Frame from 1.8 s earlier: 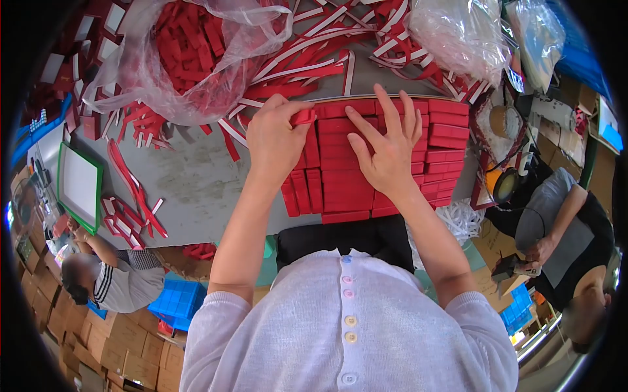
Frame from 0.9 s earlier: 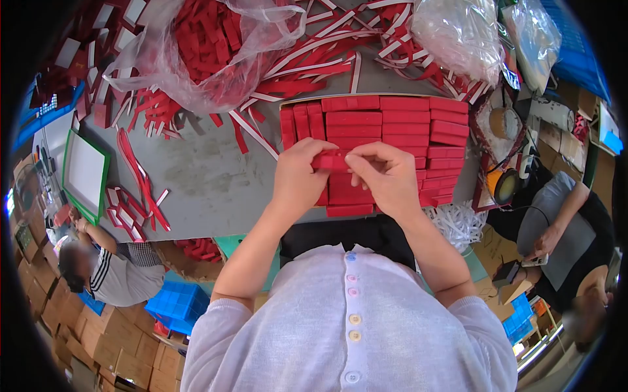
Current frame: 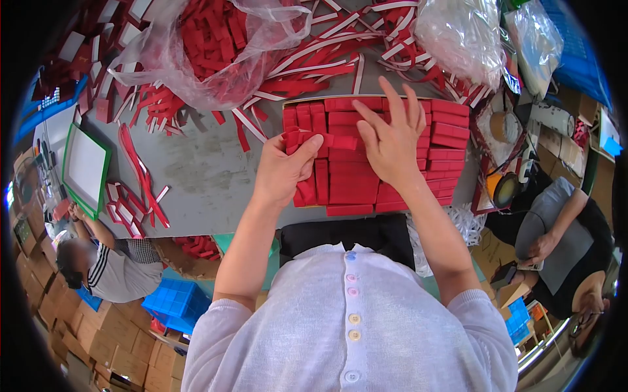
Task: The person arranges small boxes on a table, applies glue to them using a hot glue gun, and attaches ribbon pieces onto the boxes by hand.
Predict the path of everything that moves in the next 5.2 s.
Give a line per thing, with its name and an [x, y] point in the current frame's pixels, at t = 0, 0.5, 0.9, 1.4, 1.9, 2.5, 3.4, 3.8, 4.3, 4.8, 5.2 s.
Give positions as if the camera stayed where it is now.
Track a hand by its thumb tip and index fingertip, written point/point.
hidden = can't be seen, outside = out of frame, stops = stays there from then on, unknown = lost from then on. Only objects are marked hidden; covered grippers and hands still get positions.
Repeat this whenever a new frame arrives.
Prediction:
bunch of red ribbon bows: [297, 141] [313, 134] [326, 120] [321, 122] [327, 133] [336, 147] [329, 138] [285, 123] [279, 125] [294, 149] [290, 152]
red ribbon bow: [339, 142] [352, 135] [358, 119] stops
red ribbon bow: hidden hidden hidden hidden hidden [354, 147] [359, 135] stops
left hand: [320, 138]/[318, 144] [336, 132]/[327, 133] [338, 117]/[330, 113] [333, 124]/[327, 113] unknown
right hand: [366, 122]/[363, 105] [376, 132]/[374, 123] [386, 123]/[392, 111] [368, 139]/[367, 123] [371, 137]/[369, 120] [373, 146]/[373, 127] [382, 138]/[387, 132] [376, 148]/[377, 136] [369, 151]/[368, 137] [336, 191]/[341, 163] [330, 187]/[333, 180]

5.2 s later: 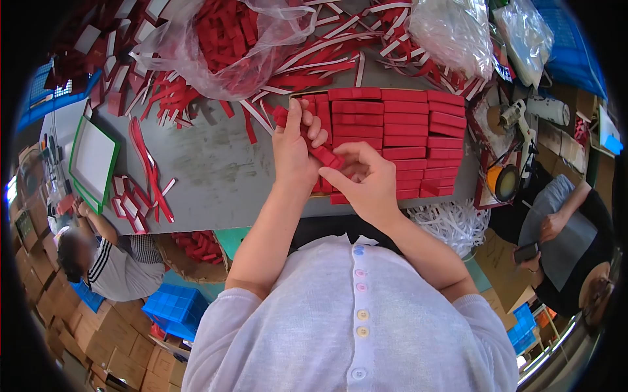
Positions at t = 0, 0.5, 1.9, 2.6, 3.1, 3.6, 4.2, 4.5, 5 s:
bunch of red ribbon bows: [296, 130] [304, 160] [316, 133] [294, 131] [276, 133] [327, 156] [305, 130] [301, 140] [299, 144]
red ribbon bow: [326, 157] [328, 147] [358, 131] stops
red ribbon bow: hidden hidden hidden hidden [349, 164] [358, 159] [359, 143] stops
left hand: [293, 100]/[307, 103] [293, 118]/[313, 131] [329, 131]/[324, 125] [321, 120]/[323, 121] [291, 114]/[303, 122] [349, 162]/[347, 160] [322, 126]/[316, 121] [316, 136]/[312, 132] [317, 139]/[311, 134]
right hand: [333, 162]/[336, 156] [346, 153]/[341, 156] [365, 152]/[363, 135] [369, 154]/[372, 134] [352, 172]/[351, 158] [371, 160]/[369, 155] [380, 154]/[385, 142] [365, 163]/[365, 147] [368, 161]/[366, 145]

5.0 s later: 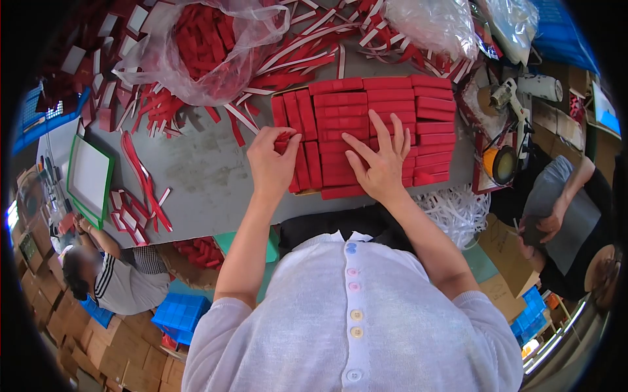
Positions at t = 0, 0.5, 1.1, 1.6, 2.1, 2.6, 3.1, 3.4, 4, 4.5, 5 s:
bunch of red ribbon bows: [283, 142] [255, 145] [280, 140] [382, 158] [455, 182] [429, 195] hidden hidden hidden hidden [348, 204]
left hand: [300, 136]/[294, 131] [278, 138]/[270, 136] [301, 137]/[299, 137] [401, 164]/[395, 162] [465, 188]/[460, 185] [438, 203]/[433, 202] [385, 197]/[381, 194] [395, 208]/[390, 204] [425, 232]/[420, 227] [456, 258]/[453, 251] [369, 209]/[366, 206]
right hand: [354, 153]/[351, 137] [308, 119]/[329, 72] [365, 210]/[389, 179] [436, 236]/[435, 225] [554, 254]/[556, 240] [552, 333]/[568, 313] outside unknown

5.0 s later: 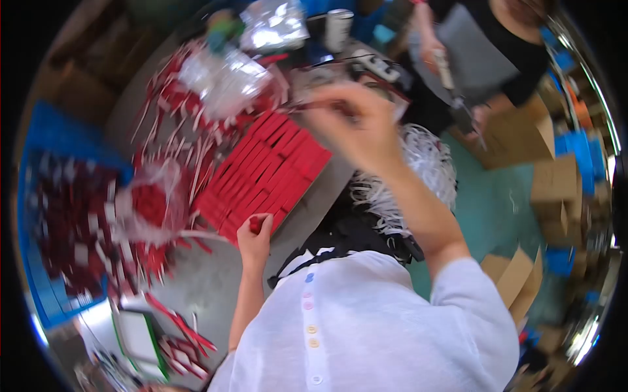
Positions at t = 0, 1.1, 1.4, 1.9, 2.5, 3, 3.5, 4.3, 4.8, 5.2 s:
bunch of red ribbon bows: [256, 224] [289, 184] [288, 184] [282, 188] [273, 185] [280, 184] [294, 189] [310, 243] [309, 247] [316, 245]
left hand: [271, 217]/[272, 218] [297, 179]/[296, 178] [297, 179]/[295, 177] [291, 182]/[290, 182] [282, 178]/[280, 179] [292, 177]/[289, 178] [311, 186]/[310, 188] [322, 212]/[326, 213] [321, 219]/[328, 215] [328, 227]/[333, 224]
right hand: [316, 114]/[315, 98] [312, 164]/[315, 160] [312, 164]/[316, 161] [312, 160]/[317, 145] [312, 157]/[315, 143] [332, 152]/[335, 143] [343, 158]/[345, 153] [306, 225]/[301, 224] [306, 228]/[303, 227] [318, 211]/[319, 215]

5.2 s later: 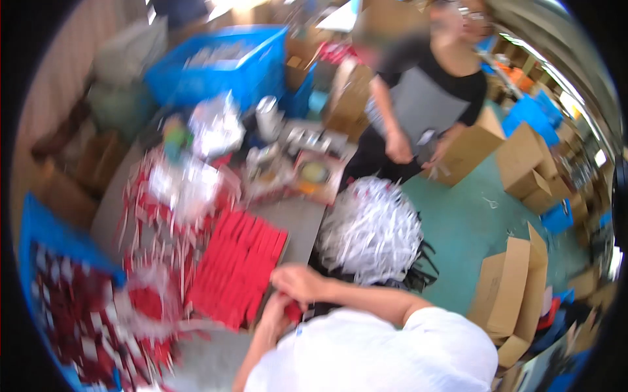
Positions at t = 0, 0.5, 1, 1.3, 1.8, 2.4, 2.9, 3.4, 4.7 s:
white hot glue gun: [261, 159] [261, 159] [264, 159] [257, 155] [256, 143] [270, 153] [293, 147] [281, 161] [240, 208]
bunch of red ribbon bows: [292, 311] [264, 300] [217, 283] [227, 262] [241, 236] [259, 240] [261, 250] [257, 255] [196, 298]
left hand: [298, 294]/[302, 290] [268, 284]/[272, 281] [217, 270]/[221, 267] [231, 252]/[234, 248] [249, 222]/[254, 220] [269, 225]/[272, 223] [270, 238]/[273, 235] [265, 244]/[268, 241] [202, 289]/[205, 285]
right hand: [279, 281]/[283, 284] [278, 176]/[278, 173] [285, 152]/[277, 146] [272, 155]/[274, 147] [277, 150]/[275, 135] [292, 168]/[299, 151] [290, 178]/[289, 177] [278, 183]/[276, 187] [250, 211]/[238, 214]

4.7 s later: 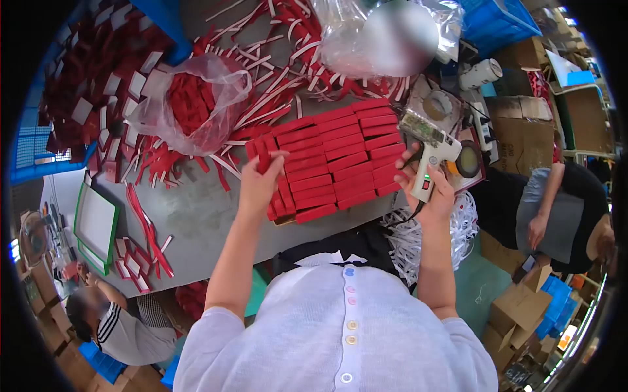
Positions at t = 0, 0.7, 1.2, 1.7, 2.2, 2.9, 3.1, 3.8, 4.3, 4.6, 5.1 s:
white hot glue gun: [434, 147] [367, 123] [362, 125] [366, 128] [373, 136] [352, 146] [380, 143] [369, 157] [378, 158] [378, 169] [374, 168]
bunch of red ribbon bows: [267, 162] [303, 116] [305, 116] [305, 116] [308, 120] [308, 120] [309, 128] [310, 131] [313, 136] [314, 144] [316, 144]
left hand: [286, 161]/[292, 157] [316, 121]/[306, 112] [317, 120]/[305, 112] [317, 121]/[306, 112] [321, 127]/[306, 115] [321, 128]/[306, 113] [324, 134]/[307, 114] [324, 138]/[308, 112] [325, 146]/[312, 115] [327, 155]/[313, 123] [328, 156]/[315, 124]
right hand: [439, 163]/[419, 143] [380, 121]/[356, 131] [372, 126]/[352, 137] [357, 141]/[363, 139] [383, 140]/[361, 146] [356, 161]/[363, 142] [385, 149]/[368, 150] [367, 172]/[372, 160] [377, 165]/[370, 172] [378, 181]/[370, 178] [368, 180]/[371, 180]

